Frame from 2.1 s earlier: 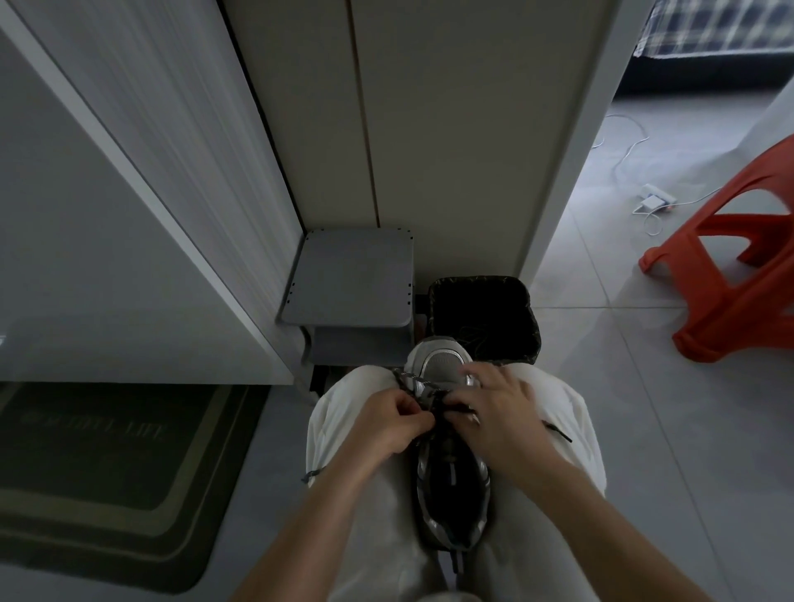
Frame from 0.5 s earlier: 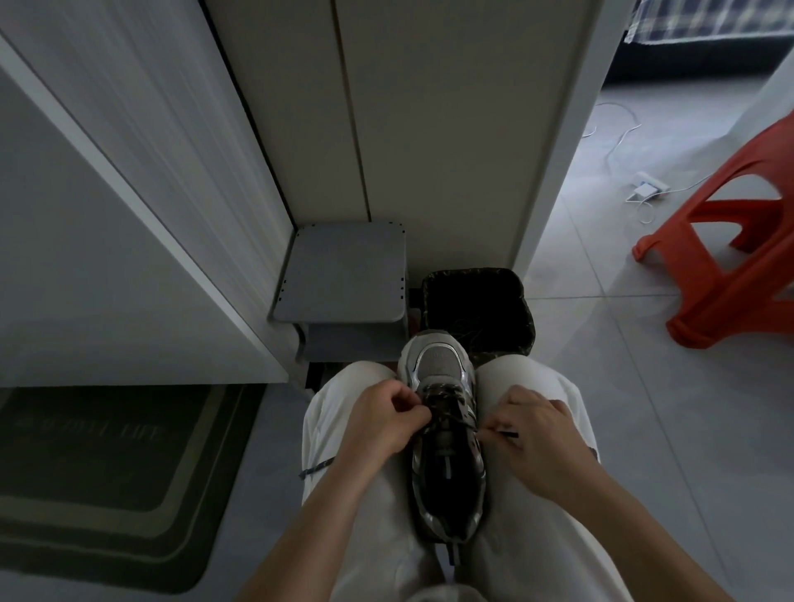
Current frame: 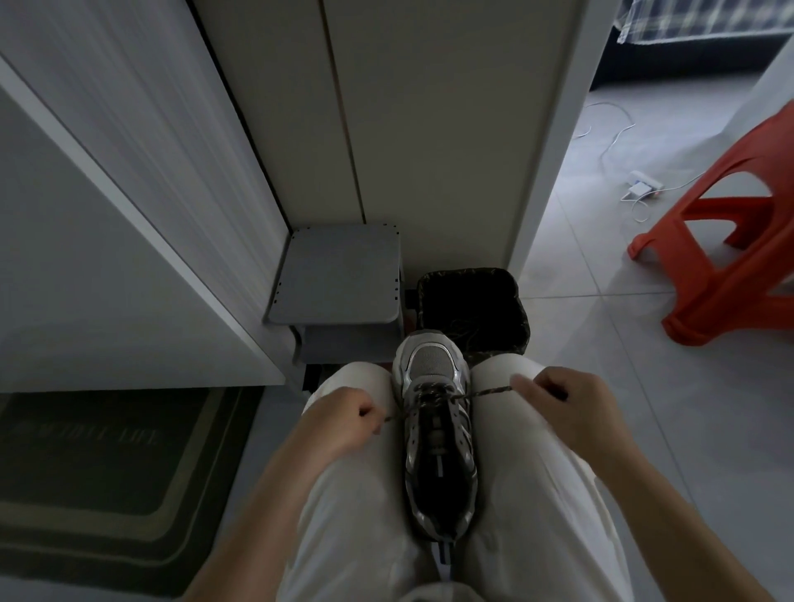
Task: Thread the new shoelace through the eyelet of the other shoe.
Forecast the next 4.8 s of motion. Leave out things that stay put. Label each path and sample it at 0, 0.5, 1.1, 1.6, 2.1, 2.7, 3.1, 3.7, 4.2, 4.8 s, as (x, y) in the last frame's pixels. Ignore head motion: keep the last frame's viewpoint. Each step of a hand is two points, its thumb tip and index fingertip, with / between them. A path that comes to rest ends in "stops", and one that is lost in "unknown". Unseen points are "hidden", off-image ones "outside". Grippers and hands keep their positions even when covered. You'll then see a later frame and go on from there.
dark speckled shoelace: (437, 400) (444, 386) (446, 401) (451, 398) (448, 399) (412, 410) (434, 401) (428, 409) (411, 421) (431, 404)
left hand: (380, 403)/(373, 423) (501, 435)/(504, 446) (452, 416)/(455, 420) (455, 416)/(452, 405) (451, 412)/(451, 405) (288, 462)/(283, 470) (387, 407)/(391, 382) (388, 418)/(382, 430) (372, 437)/(365, 448) (404, 410)/(393, 425)
right hand: (514, 375)/(537, 410) (494, 333)/(479, 339) (453, 424)/(442, 413) (471, 404)/(464, 409) (451, 415)/(453, 407) (458, 429)/(476, 401) (477, 406)/(468, 401) (455, 445)/(469, 416) (447, 427)/(460, 417) (449, 399)/(455, 391)

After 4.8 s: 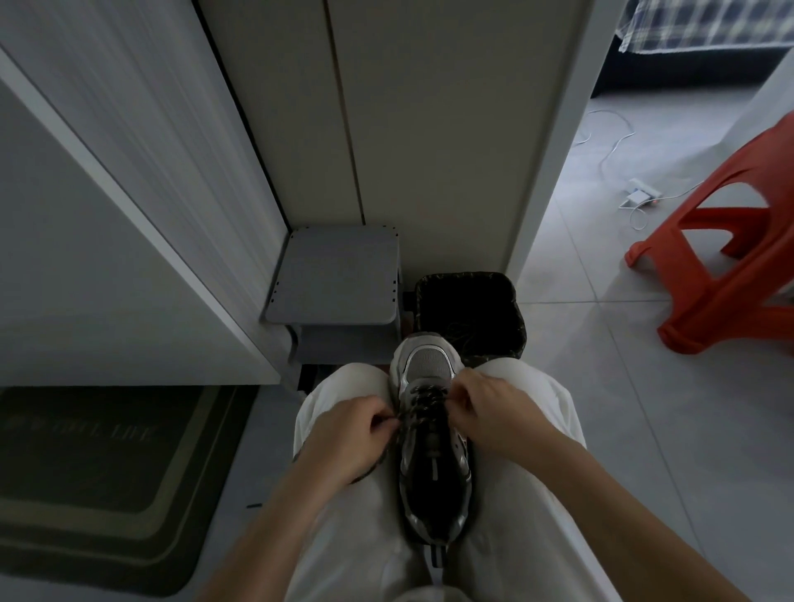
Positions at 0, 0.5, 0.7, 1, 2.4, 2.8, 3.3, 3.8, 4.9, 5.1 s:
grey and silver sneaker: (433, 441) (431, 442) (431, 442) (431, 442) (429, 442) (432, 441) (430, 442) (427, 442) (431, 444) (428, 423)
dark speckled shoelace: (427, 407) (418, 392) (418, 392) (416, 394) (408, 397) (410, 396) (431, 411) (419, 406) (439, 410) (439, 407)
left hand: (399, 413)/(388, 428) (358, 381)/(370, 381) (362, 401)/(366, 402) (369, 424)/(367, 430) (415, 406)/(407, 406) (434, 432)/(415, 411) (417, 431)/(398, 393) (409, 432)/(387, 401) (416, 425)/(410, 401) (488, 456)/(490, 450)
right hand: (444, 402)/(451, 394) (415, 319)/(416, 332) (422, 305)/(420, 319) (418, 300)/(417, 309) (421, 422)/(413, 414) (427, 423)/(421, 421) (528, 434)/(539, 429) (429, 427)/(427, 423) (517, 411)/(512, 420) (499, 398)/(495, 409)

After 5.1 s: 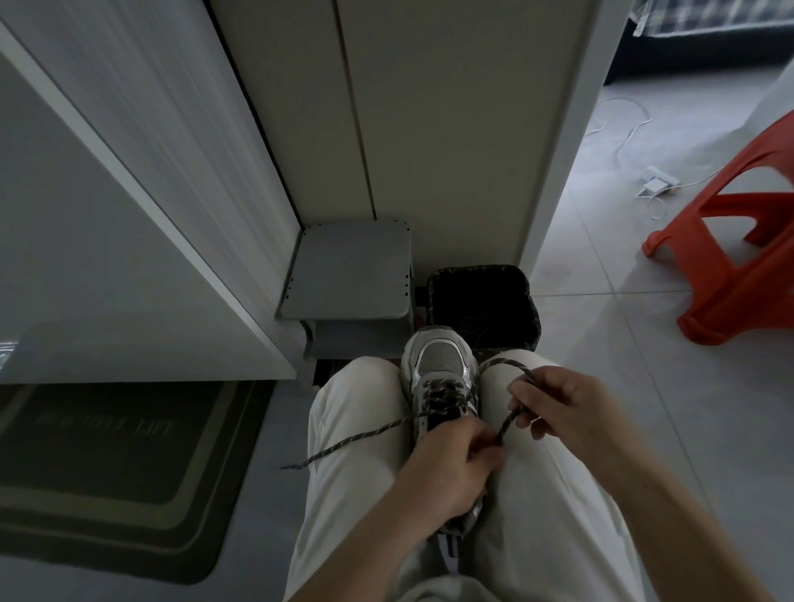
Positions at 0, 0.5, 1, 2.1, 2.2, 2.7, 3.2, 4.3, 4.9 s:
grey and silver sneaker: (443, 413) (450, 433) (454, 434) (447, 432) stops
dark speckled shoelace: (454, 397) (449, 394) (451, 398) (429, 410) (428, 412) (434, 411) (443, 406) (436, 396) (430, 398)
left hand: (504, 446)/(505, 440) (474, 426)/(475, 429) (462, 420)/(461, 416) (329, 424)/(330, 424) (289, 445)/(287, 444) (375, 414)/(377, 404) (429, 419)/(424, 421) (400, 395)/(401, 403) (408, 412)/(402, 409)
right hand: (514, 388)/(510, 398) (476, 428)/(463, 412) (480, 409)/(478, 410) (469, 438)/(491, 411) (467, 438)/(492, 410) (461, 440)/(462, 406) (460, 444)/(464, 398) (448, 328)/(442, 327) (437, 377)/(439, 383)

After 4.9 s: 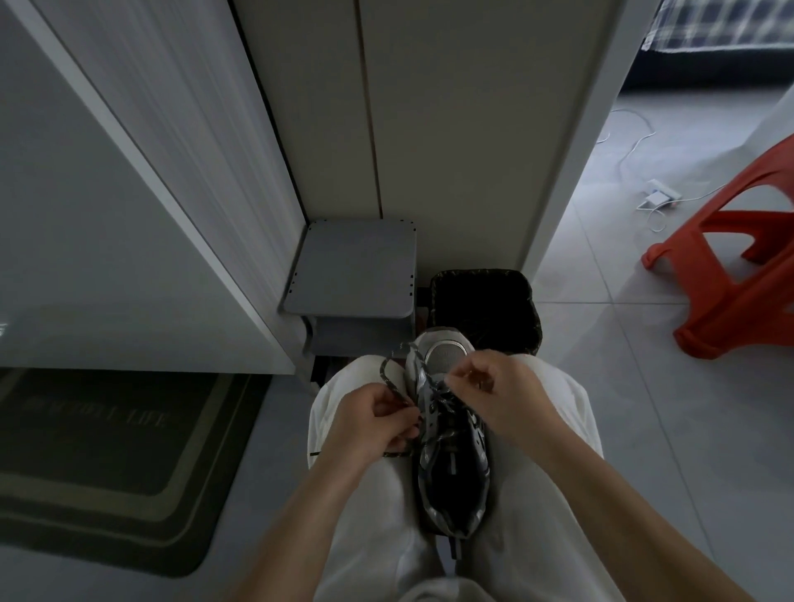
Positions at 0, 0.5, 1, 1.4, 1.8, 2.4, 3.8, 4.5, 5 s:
dark speckled shoelace: (437, 400) (438, 399) (441, 399) (448, 407) (443, 408) (453, 413) (452, 407) (452, 404) (455, 400)
left hand: (413, 412)/(407, 410) (427, 414)/(420, 415) (451, 437)/(433, 418) (421, 432)/(411, 421) (425, 436)/(415, 422) (424, 432)/(411, 417) (457, 447)/(465, 448) (464, 446)/(476, 452) (448, 444)/(449, 456)
right hand: (445, 378)/(447, 384) (444, 422)/(436, 419) (446, 428)/(443, 426) (530, 421)/(534, 421) (453, 439)/(465, 415) (534, 431)/(534, 427) (493, 438)/(490, 439) (473, 442)/(479, 444) (465, 460)/(489, 444)

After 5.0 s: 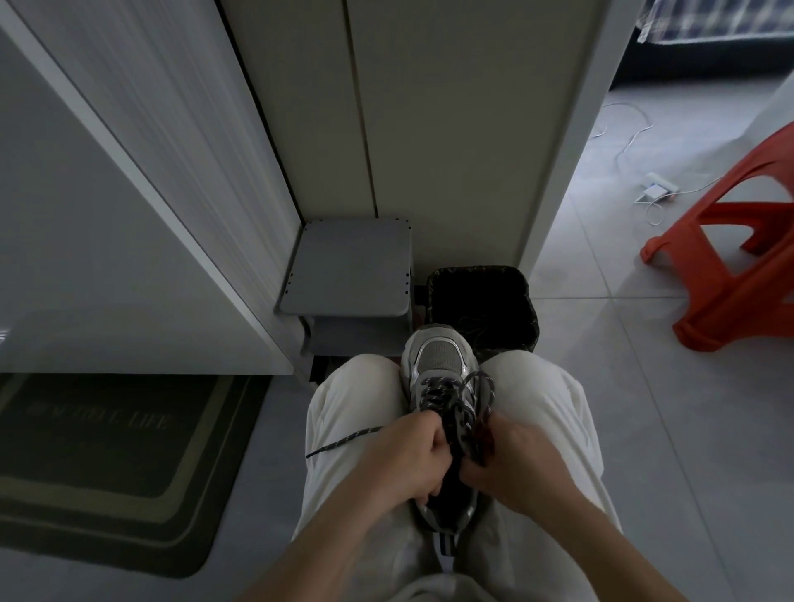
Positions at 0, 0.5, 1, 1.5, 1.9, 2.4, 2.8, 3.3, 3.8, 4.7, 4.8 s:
dark speckled shoelace: (449, 397) (430, 423) (434, 420) (418, 420) (413, 419) (425, 408) (438, 414) (434, 406) (436, 412) (443, 416) (443, 415)
left hand: (442, 441)/(443, 453) (307, 492)/(305, 494) (379, 431)/(375, 416) (344, 419)/(357, 425) (360, 447)/(367, 448) (398, 418)/(394, 412) (413, 428)/(406, 422) (421, 423)/(410, 423) (435, 457)/(424, 434) (427, 428)/(424, 430) (425, 425)/(421, 428)
right hand: (459, 456)/(484, 440) (461, 464)/(473, 446) (453, 446)/(470, 440) (419, 433)/(415, 408) (413, 408)/(420, 412) (429, 391)/(424, 360) (451, 443)/(449, 436) (431, 449)/(428, 440) (442, 451)/(439, 450) (457, 440)/(464, 435) (457, 433)/(464, 434)

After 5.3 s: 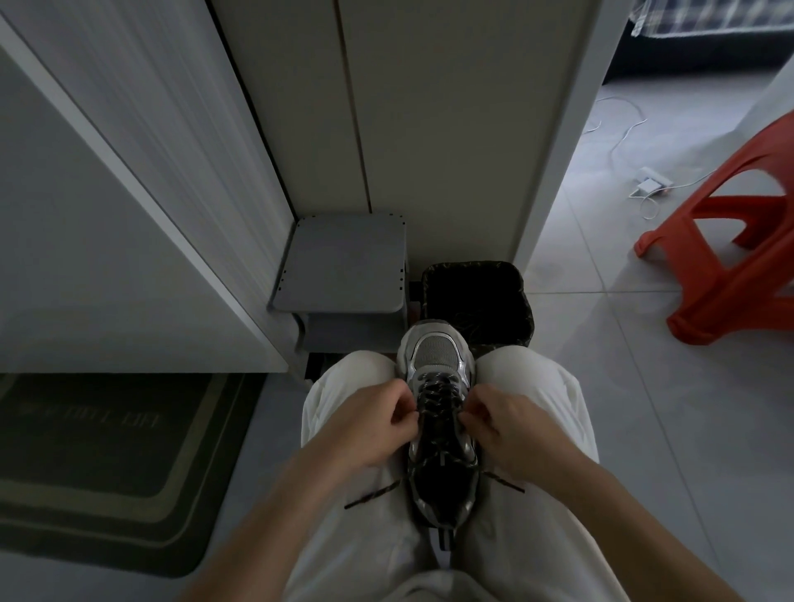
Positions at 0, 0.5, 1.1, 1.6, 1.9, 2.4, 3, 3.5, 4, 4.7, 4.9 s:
grey and silver sneaker: (439, 426) (438, 426) (440, 425) (438, 421) (444, 395) (470, 449) (465, 440) stops
dark speckled shoelace: (438, 416) (437, 416) (439, 417) (438, 416) (444, 395) (470, 446) (466, 440) stops
left hand: (417, 412)/(412, 412) (417, 415)/(410, 419) (416, 402)/(410, 408) (421, 421)/(408, 420) (433, 387)/(422, 390) (460, 441)/(452, 444) (464, 435)/(451, 444) (454, 430)/(455, 428) (453, 431)/(450, 426) (455, 425)/(449, 422) (459, 422)/(446, 430)
right hand: (461, 408)/(467, 410) (456, 422)/(467, 427) (461, 403)/(466, 404) (451, 429)/(466, 428) (460, 394)/(475, 398) (477, 442)/(484, 447) (468, 438)/(476, 437) (477, 430)/(480, 439) (477, 435)/(478, 430) (474, 427)/(475, 425) (470, 416)/(478, 424)

